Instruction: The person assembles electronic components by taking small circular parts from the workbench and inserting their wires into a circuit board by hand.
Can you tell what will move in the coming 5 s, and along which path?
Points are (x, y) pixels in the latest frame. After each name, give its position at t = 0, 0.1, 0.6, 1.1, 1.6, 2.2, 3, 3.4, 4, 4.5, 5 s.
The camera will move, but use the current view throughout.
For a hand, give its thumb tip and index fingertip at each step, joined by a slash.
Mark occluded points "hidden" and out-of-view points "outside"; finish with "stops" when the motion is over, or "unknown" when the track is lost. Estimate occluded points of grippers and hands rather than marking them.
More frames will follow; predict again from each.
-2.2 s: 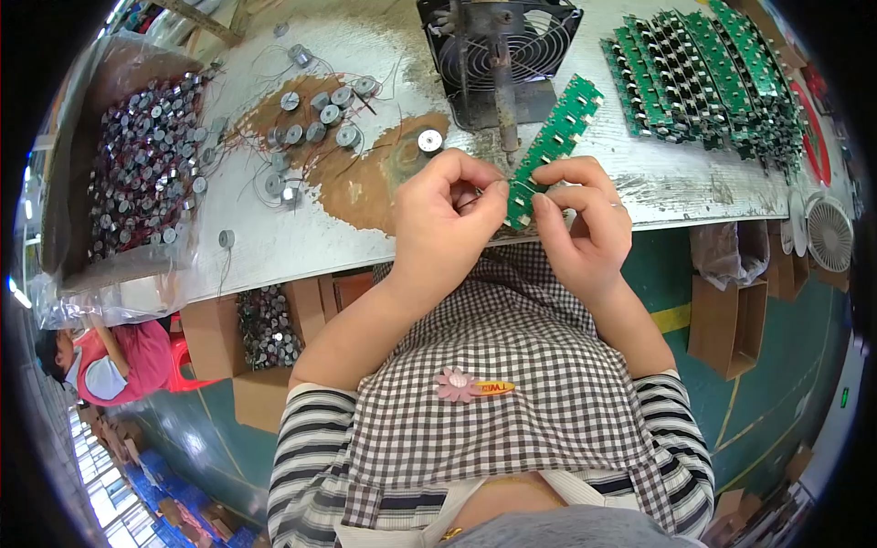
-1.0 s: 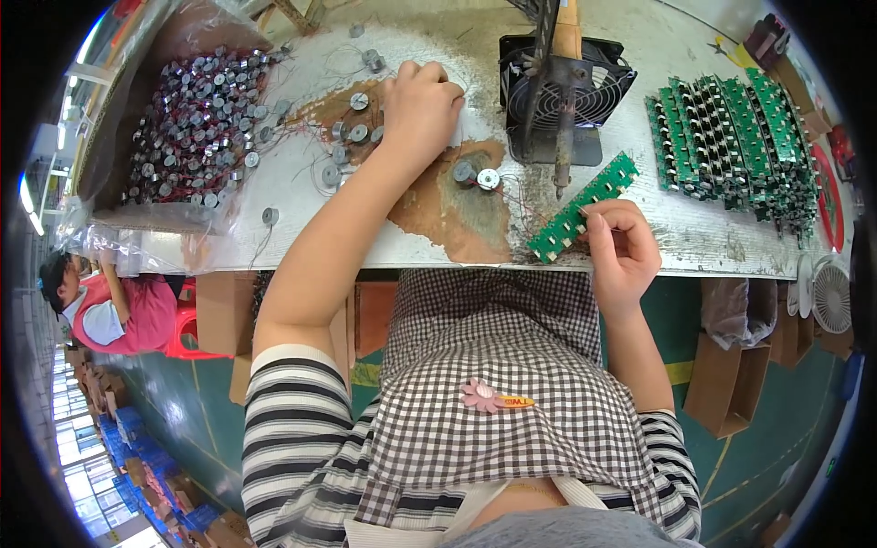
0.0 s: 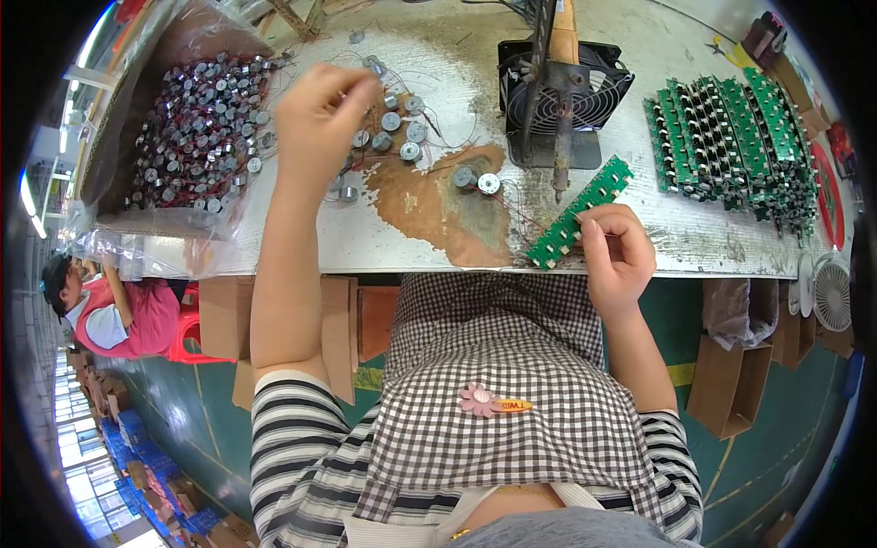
green circuit board strip: (580, 211) (579, 212) (577, 213) (573, 203) (581, 203) (586, 198) (582, 202) (585, 197) (579, 208) (575, 208) (563, 218)
small round wired motor: (414, 104) (414, 104) (408, 109) (453, 283) (493, 232) (507, 228) (507, 231) (509, 224) (509, 229) (508, 229) (472, 189)
left hand: (370, 86)/(370, 79) (391, 107)/(397, 92) (403, 106)/(409, 101) (483, 224)/(486, 220) (533, 226)/(526, 216) (542, 223)/(535, 218) (543, 227)/(536, 222) (545, 221)/(540, 215) (543, 222)/(534, 219) (541, 222)/(531, 222) (418, 143)/(432, 127)
right hand: (588, 221)/(592, 229) (586, 223)/(591, 228) (585, 224)/(589, 232) (576, 228)/(583, 232) (576, 236)/(585, 236) (576, 232)/(587, 232) (574, 234)/(585, 237) (576, 225)/(587, 228) (571, 235)/(581, 238) (567, 233)/(576, 237) (588, 219)/(587, 225)

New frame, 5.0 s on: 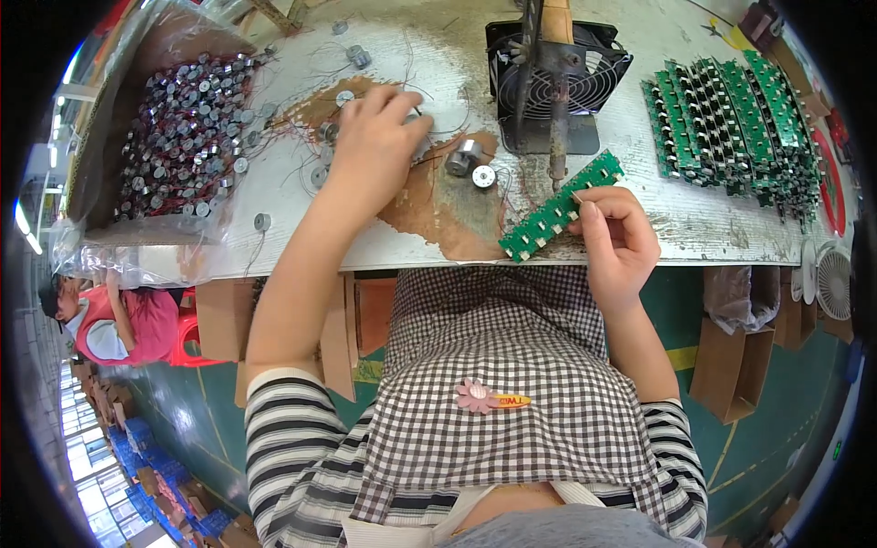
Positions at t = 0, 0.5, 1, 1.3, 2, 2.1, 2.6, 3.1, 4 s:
green circuit board strip: (560, 207) (563, 206) (557, 205) (563, 205) (564, 205) (564, 197) (560, 214) (563, 206) (547, 222)
small round wired motor: (411, 118) (438, 214) (471, 215) (492, 217) (502, 209) (500, 202) (497, 217) (499, 211) (439, 192)
left hand: (408, 133)/(422, 116) (427, 181)/(431, 181) (519, 211)/(514, 218) (537, 207)/(527, 203) (543, 207)/(535, 209) (541, 195)/(532, 197) (540, 205)/(530, 206) (539, 195)/(523, 203) (383, 77)/(379, 70)
right hand: (587, 207)/(586, 213) (580, 212)/(589, 218) (571, 222)/(575, 223) (574, 223)/(580, 223) (572, 220)/(581, 219) (568, 209)/(577, 210) (570, 229)/(580, 227) (567, 217)/(576, 215) (583, 205)/(585, 209)

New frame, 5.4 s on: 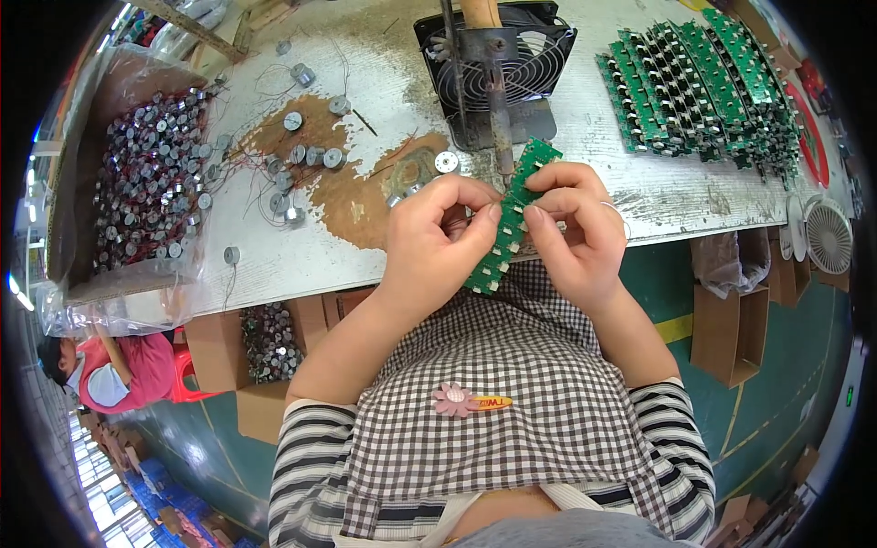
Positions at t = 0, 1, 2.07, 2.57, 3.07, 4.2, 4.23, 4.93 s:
green circuit board strip: (510, 216) (511, 221) (505, 234) (506, 224) (498, 235) (490, 236) (492, 237) (498, 228)
small round wired motor: (455, 223) (458, 218) (419, 236) stops
small round wired motor: (338, 105) (338, 105) (338, 105) (384, 231) hidden hidden hidden (457, 209)
left hand: (494, 211)/(486, 208) (491, 207)/(487, 204) (353, 60)/(337, 60) (410, 153)/(404, 148) (489, 220)/(485, 216) (478, 211)/(471, 211) (482, 213)/(474, 212) (497, 199)/(490, 195)
right hand: (529, 212)/(538, 210) (526, 213)/(533, 208) (547, 193)/(552, 196) (540, 192)/(546, 194) (530, 219)/(538, 216) (530, 221)/(537, 220) (530, 222)/(536, 220) (526, 206)/(534, 201)

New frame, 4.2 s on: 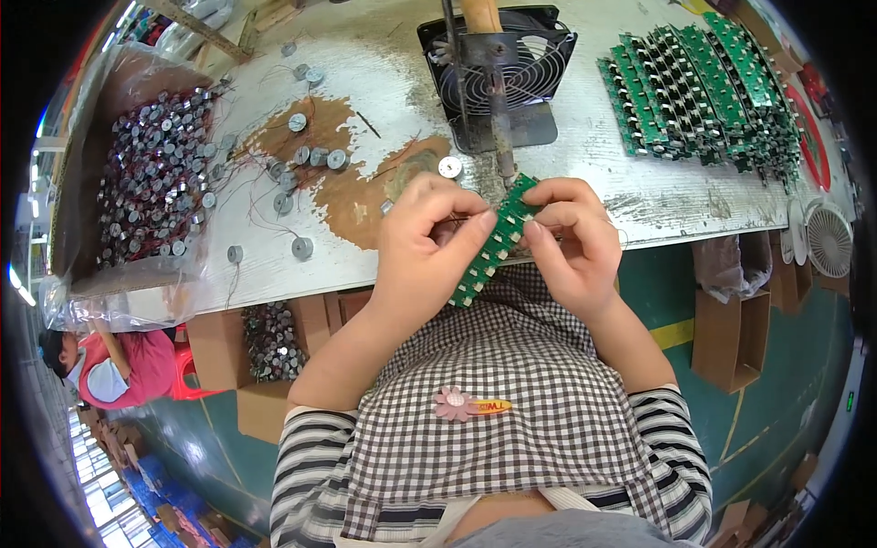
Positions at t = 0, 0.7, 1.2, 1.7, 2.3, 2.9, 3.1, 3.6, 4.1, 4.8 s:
green circuit board strip: (493, 240) (499, 231) (500, 242) (495, 246) (503, 244) (513, 245) (505, 248) (489, 252) (493, 255) (492, 260)
small round wired motor: hidden (459, 213) (459, 219) (456, 221) (390, 247) (390, 247) (390, 247) hidden hidden hidden
small round wired motor: (302, 248) (302, 248) (302, 248) (302, 248) (302, 248) (261, 213) (350, 237) (408, 221) (455, 210) (460, 212)
thin solder wire: (519, 219) (513, 196) (527, 215) (514, 211) hidden hidden hidden (520, 216) stops
left hand: (484, 216)/(475, 215) (498, 202)/(492, 199) (498, 209)/(491, 207) (494, 208)/(483, 209) (262, 236)/(248, 230) (245, 204)/(248, 196) (328, 201)/(334, 185) (481, 215)/(479, 217) (498, 201)/(493, 205) (502, 210)/(496, 212)
right hand: (531, 225)/(537, 223) (527, 210)/(535, 205) (534, 223)/(544, 220) (522, 219)/(530, 214) (547, 206)/(552, 206) (555, 208)/(561, 206) (547, 209)/(551, 208) (529, 226)/(536, 221) (527, 220)/(535, 218) (525, 219)/(534, 219)

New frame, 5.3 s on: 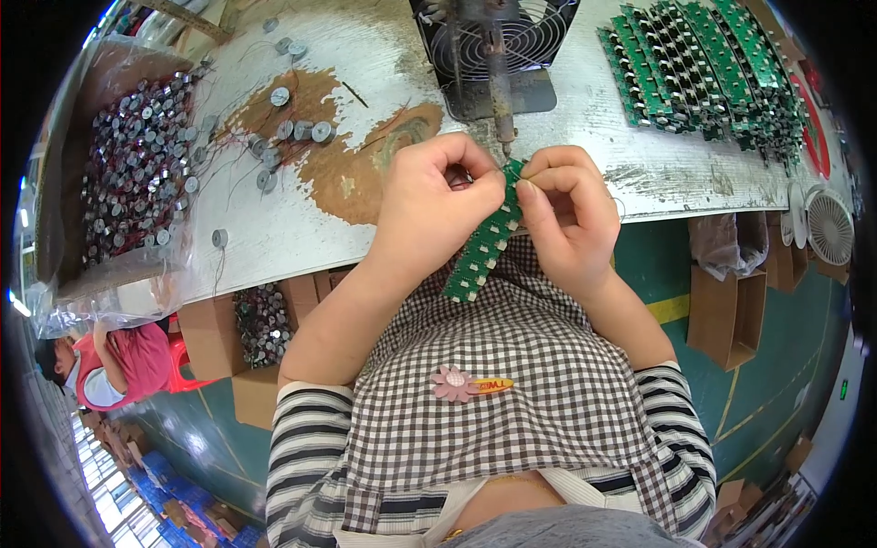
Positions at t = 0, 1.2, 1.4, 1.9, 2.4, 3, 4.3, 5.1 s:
green circuit board strip: (486, 233) (346, 245) (331, 244) (339, 214) (333, 220) (349, 226) hidden hidden
green circuit board strip: hidden hidden hidden hidden hidden hidden (740, 29) (642, 134)
thin solder wire: (519, 178) (384, 291) hidden hidden hidden (390, 243) hidden hidden
left hand: (496, 178)/(488, 179) (323, 219)/(335, 205) (310, 219)/(330, 215) (308, 187)/(324, 177) (318, 212)/(339, 199) (321, 232)/(346, 232) (478, 297)/(485, 262) (552, 239)/(555, 242)
right hand: (521, 187)/(532, 186) (374, 256)/(379, 254) (346, 267)/(348, 259) (356, 230)/(360, 226) (330, 188)/(343, 185) (358, 233)/(378, 228) (751, 62)/(758, 62) (665, 173)/(677, 189)

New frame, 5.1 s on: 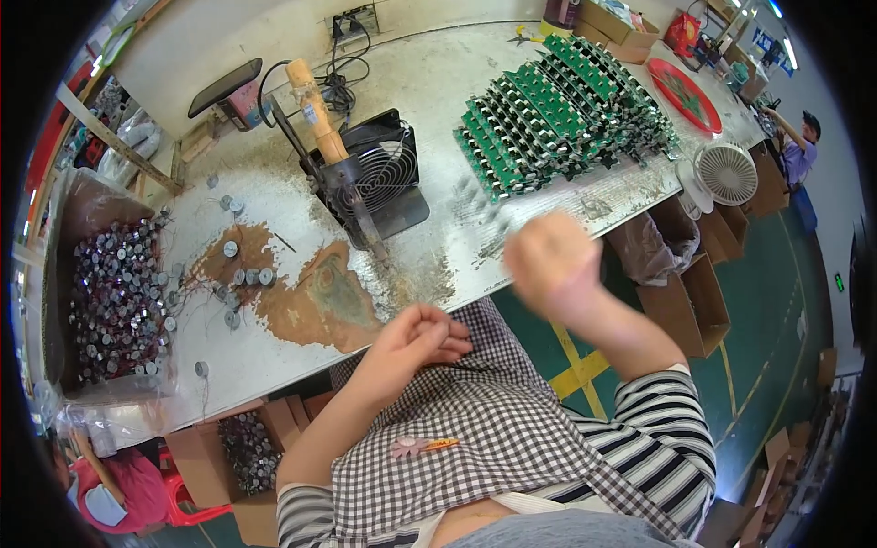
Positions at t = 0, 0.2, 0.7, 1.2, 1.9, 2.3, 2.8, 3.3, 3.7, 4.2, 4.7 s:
green circuit board strip: (491, 219) (438, 279) (422, 287) (416, 278) (428, 261) (449, 234) (444, 230) (448, 228) (438, 225) (427, 222) (426, 223)
small round wired motor: hidden hidden hidden hidden hidden (242, 281) (242, 281) (236, 277) (382, 354) (382, 354) (388, 351)
thin solder wire: hidden hidden hidden (422, 329) hidden hidden hidden hidden hidden (418, 284) (412, 283)
left hand: (444, 329)/(453, 330) (441, 307)/(446, 309) (403, 311)/(405, 318) (408, 339)/(404, 345) (256, 364)/(254, 367) (203, 401)/(195, 395) (197, 286)/(196, 274) (189, 282)/(197, 263) (351, 303)/(363, 294) (374, 290)/(373, 294) (390, 287)/(390, 286)
right hand: (522, 242)/(533, 251) (463, 339)/(469, 332) (435, 332)/(432, 326) (420, 336)/(418, 324) (441, 305)/(445, 305) (469, 267)/(474, 267) (465, 261)/(470, 263) (460, 271)/(468, 272) (440, 281)/(446, 279) (427, 288)/(437, 283) (428, 289)/(437, 286)

